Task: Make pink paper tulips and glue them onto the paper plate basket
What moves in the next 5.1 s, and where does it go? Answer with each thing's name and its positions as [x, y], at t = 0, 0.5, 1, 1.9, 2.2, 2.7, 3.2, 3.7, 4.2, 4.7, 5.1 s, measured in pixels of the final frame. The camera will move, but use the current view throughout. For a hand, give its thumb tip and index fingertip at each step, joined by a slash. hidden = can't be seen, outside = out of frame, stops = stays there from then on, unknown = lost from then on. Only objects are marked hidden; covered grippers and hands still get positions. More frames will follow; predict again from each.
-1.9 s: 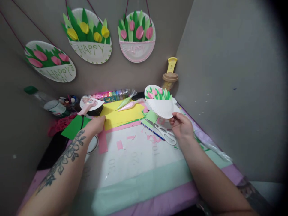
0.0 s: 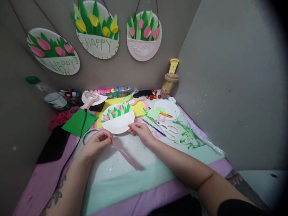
long pink paper strip: [126, 154] [132, 144] [128, 141] [120, 133] stops
white-handled scissors: [166, 128] [166, 128] [166, 128] [166, 128] [166, 128] [163, 127] [165, 121] [135, 123] [133, 127] stops
small pink paper piece: hidden [125, 138] [128, 141] [138, 122] [128, 135] [122, 135] [118, 126] [118, 113] [124, 116] stops
left hand: [113, 139]/[110, 140] [119, 138]/[121, 140] [121, 140]/[126, 139] [104, 130]/[104, 129] [127, 136]/[125, 135] [122, 133]/[119, 134] [119, 126]/[118, 127] [119, 112]/[115, 112] [125, 114]/[121, 113] [126, 114]/[121, 114] [127, 114]/[123, 115]
right hand: [130, 126]/[128, 127] [128, 134]/[125, 136] [125, 150]/[124, 137] [140, 123]/[140, 126] [130, 133]/[128, 137] [170, 131]/[170, 128] [168, 128]/[168, 128] [129, 132]/[130, 130] [129, 137]/[128, 134] [129, 137]/[129, 134] [128, 134]/[129, 135]

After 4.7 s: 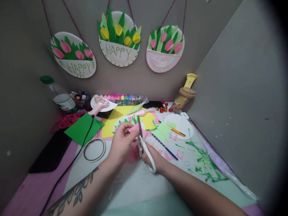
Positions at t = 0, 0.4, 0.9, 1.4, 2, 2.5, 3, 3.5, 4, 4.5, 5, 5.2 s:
left hand: [139, 129]/[133, 128] [141, 130]/[135, 130] [140, 129]/[136, 130] [140, 128]/[138, 133] [138, 128]/[137, 133] [138, 129]/[136, 133] [136, 128]/[133, 133] stops

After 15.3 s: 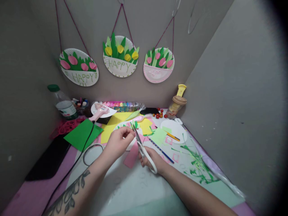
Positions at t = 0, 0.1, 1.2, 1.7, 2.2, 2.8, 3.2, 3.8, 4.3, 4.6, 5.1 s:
white-handled scissors: [142, 148] [142, 148] [142, 148] [142, 148] [142, 148] [142, 148] [142, 148] [142, 148] [155, 137] [162, 146] [162, 156]
small pink paper piece: [132, 133] [132, 133] [133, 134] [133, 133] [133, 133] [133, 132] [132, 132] [132, 132] [131, 131] [130, 130] [121, 140]
left hand: [135, 133]/[133, 138] [135, 133]/[133, 137] [136, 133]/[132, 140] [134, 133]/[132, 137] [137, 133]/[132, 140] [135, 132]/[132, 137] [134, 132]/[132, 137] [134, 132]/[132, 136] [131, 131]/[132, 136] [134, 132]/[131, 136] [125, 138]/[123, 143]
right hand: [143, 163]/[140, 158] [143, 163]/[141, 158] [143, 163]/[140, 157] [143, 163]/[141, 158] [144, 163]/[141, 158] [144, 163]/[141, 158] [143, 164]/[141, 159] [143, 164]/[142, 160] [152, 146]/[153, 146] [167, 156]/[167, 152] [167, 156]/[165, 154]

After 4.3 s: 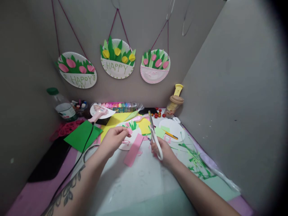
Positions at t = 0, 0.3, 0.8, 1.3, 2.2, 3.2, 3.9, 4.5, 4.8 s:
long pink paper strip: [134, 150] [134, 150] [134, 150] [134, 150] [134, 150] [134, 150] [139, 146] [81, 140] [87, 141]
white-handled scissors: [154, 136] [161, 144] [160, 154] [161, 155] [164, 156] stops
small pink paper piece: [130, 131] [129, 130] [120, 140] [120, 150] [128, 161] [113, 158] [114, 156] stops
left hand: [130, 131]/[130, 136] [132, 132]/[129, 136] [124, 138]/[122, 143] [121, 148]/[121, 150] [127, 161]/[130, 165] [107, 164]/[112, 164] [133, 156]/[131, 149] [94, 149]/[90, 151] [99, 153]/[98, 154]
right hand: [150, 145]/[151, 145] [165, 155]/[165, 151] [165, 154]/[163, 153] [131, 135]/[129, 138] [130, 157]/[130, 160] [123, 147]/[120, 149] [155, 149]/[151, 150] outside/[92, 210] [134, 172]/[138, 152]

